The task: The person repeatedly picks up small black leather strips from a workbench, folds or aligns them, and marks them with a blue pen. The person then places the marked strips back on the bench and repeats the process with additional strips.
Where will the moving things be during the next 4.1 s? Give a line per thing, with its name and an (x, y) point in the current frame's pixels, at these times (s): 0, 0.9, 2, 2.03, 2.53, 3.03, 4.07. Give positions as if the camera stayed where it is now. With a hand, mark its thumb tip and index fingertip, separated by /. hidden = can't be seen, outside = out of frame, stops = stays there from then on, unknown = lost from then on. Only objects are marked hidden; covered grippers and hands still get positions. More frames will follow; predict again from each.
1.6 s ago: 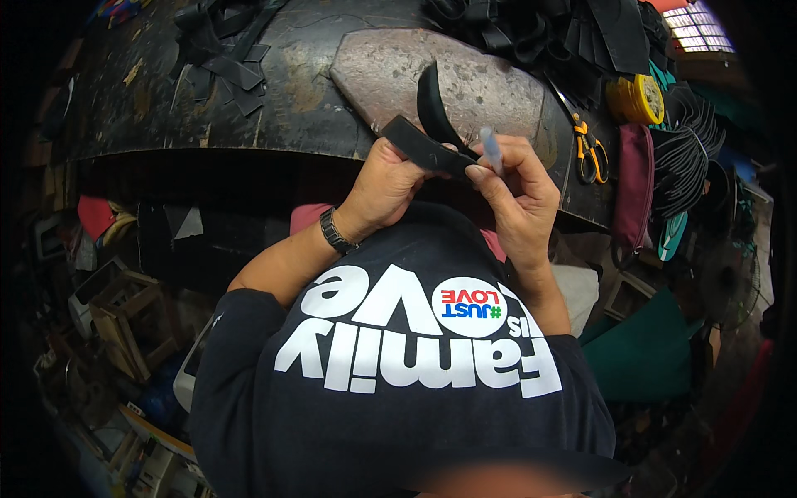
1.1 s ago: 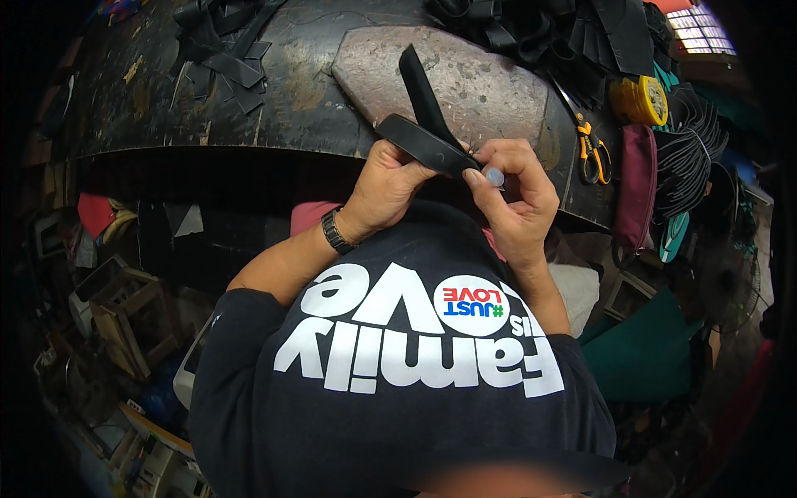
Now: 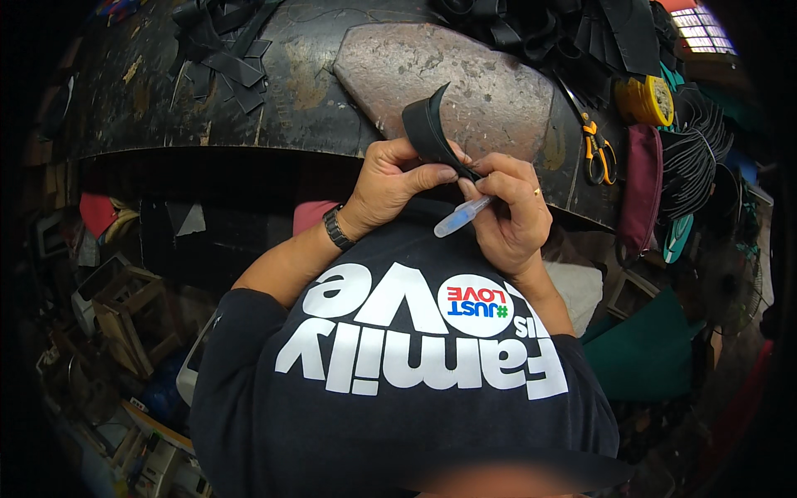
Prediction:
blue ballpoint pen: (476, 205) (469, 200) (467, 154) (466, 154) (526, 152) (517, 144) (496, 152)
black leather strip: (432, 134) (432, 136) (430, 126) (430, 127) (417, 113) (424, 120) (440, 131)
left hand: (446, 176)/(456, 156) (442, 171)/(450, 150) (438, 155)/(445, 137) (438, 154)/(444, 137) (427, 132)/(439, 119) (436, 142)/(443, 126) (442, 154)/(453, 130)
right hand: (460, 187)/(481, 179) (454, 188)/(472, 177) (447, 174)/(447, 181) (447, 175)/(446, 182) (546, 139)/(511, 147) (514, 128)/(493, 137) (512, 124)/(489, 144)

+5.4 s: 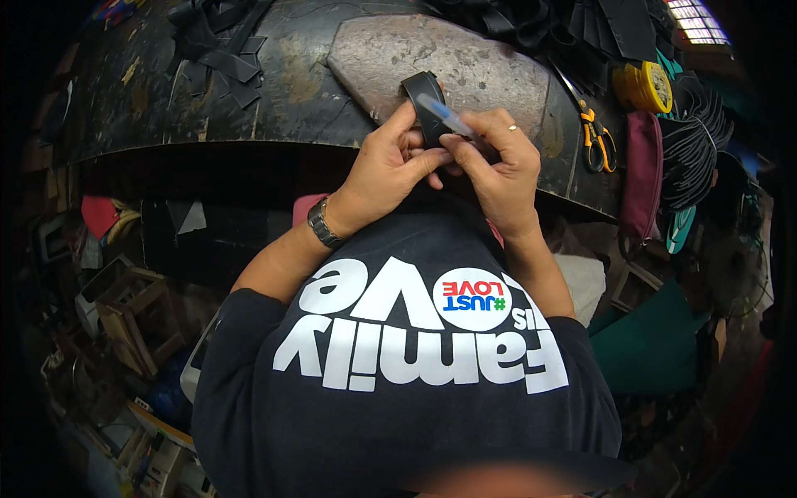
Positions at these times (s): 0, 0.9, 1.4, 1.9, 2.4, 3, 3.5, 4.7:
blue ballpoint pen: (458, 124) (445, 211) (437, 211) (435, 95) outside (446, 97) (497, 76) (479, 172)
black leather strip: (426, 106) (420, 136) (416, 139) (396, 96) hidden hidden hidden hidden
black leather strip: hidden hidden hidden hidden hidden outside (436, 81) (428, 120)
left hand: (447, 154)/(443, 93) (413, 108)/(427, 112) (413, 110)/(427, 116) (412, 89)/(422, 80) (298, 24)/(297, 14) outside (403, 90)/(405, 82) (427, 127)/(436, 115)
right hand: (453, 141)/(454, 124) (450, 202)/(440, 192) (447, 197)/(437, 190) (437, 117)/(441, 67) outside (439, 110)/(436, 98) (468, 79)/(458, 64) (459, 160)/(461, 146)

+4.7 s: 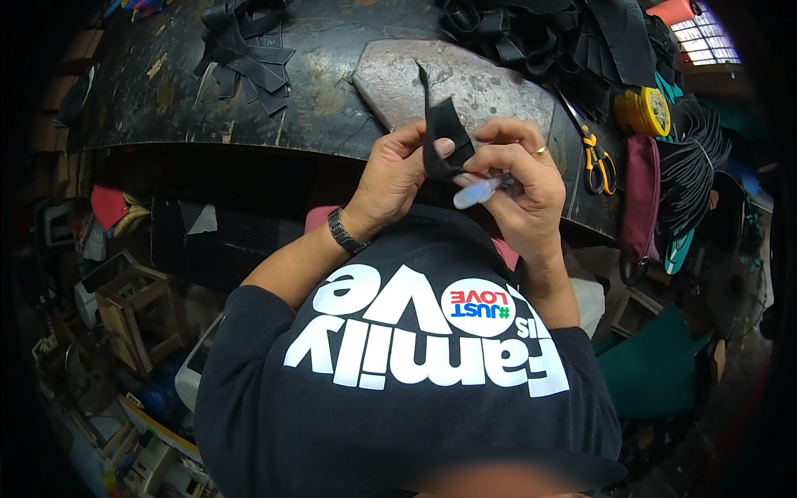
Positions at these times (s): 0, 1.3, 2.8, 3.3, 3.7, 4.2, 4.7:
blue ballpoint pen: (488, 188) (490, 151) (516, 145) (502, 139) (566, 154) (545, 139) (505, 104)
black leather strip: (443, 139) (422, 136) (428, 120) (436, 119) (478, 74) hidden hidden
left hand: (441, 146)/(450, 136) (446, 176)/(450, 160) (440, 147)/(447, 134) (446, 153)/(453, 134) (477, 103)/(483, 87) outside (350, 12)/(347, 4)
right hand: (470, 177)/(472, 164) (463, 170)/(473, 163) (516, 132)/(495, 138) (499, 125)/(479, 142) (591, 133)/(566, 163) (533, 134)/(513, 146) (476, 113)/(458, 119)

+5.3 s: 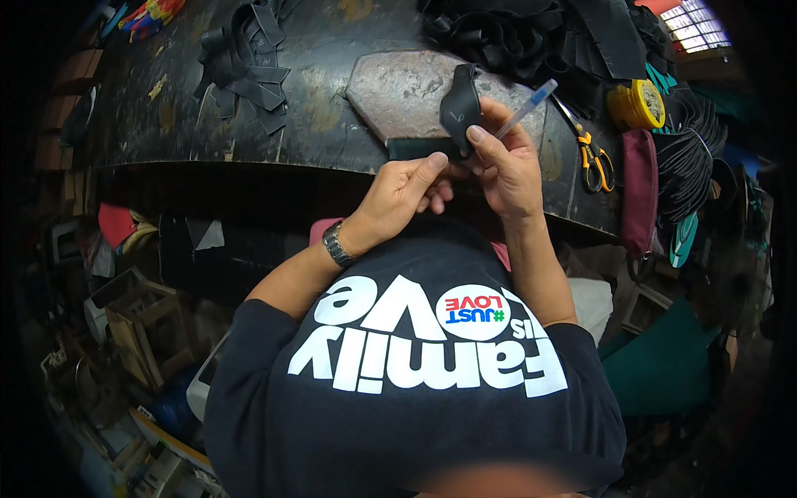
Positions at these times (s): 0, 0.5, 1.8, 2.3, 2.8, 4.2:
blue ballpoint pen: (514, 121) (484, 204) (527, 175) (518, 180) (518, 177) (490, 244)
black leather strip: (456, 122) (437, 138) (476, 178) (475, 185) (474, 184) (443, 171)
left hand: (445, 167)/(456, 184) (461, 166)/(470, 160) (459, 189)/(464, 182) (466, 199)/(472, 183) (463, 199)/(472, 185) (466, 199)/(483, 187)
right hand: (476, 130)/(475, 107) (470, 188)/(466, 172) (518, 207)/(517, 194) (508, 209)/(508, 199) (509, 209)/(510, 201) (485, 216)/(504, 212)

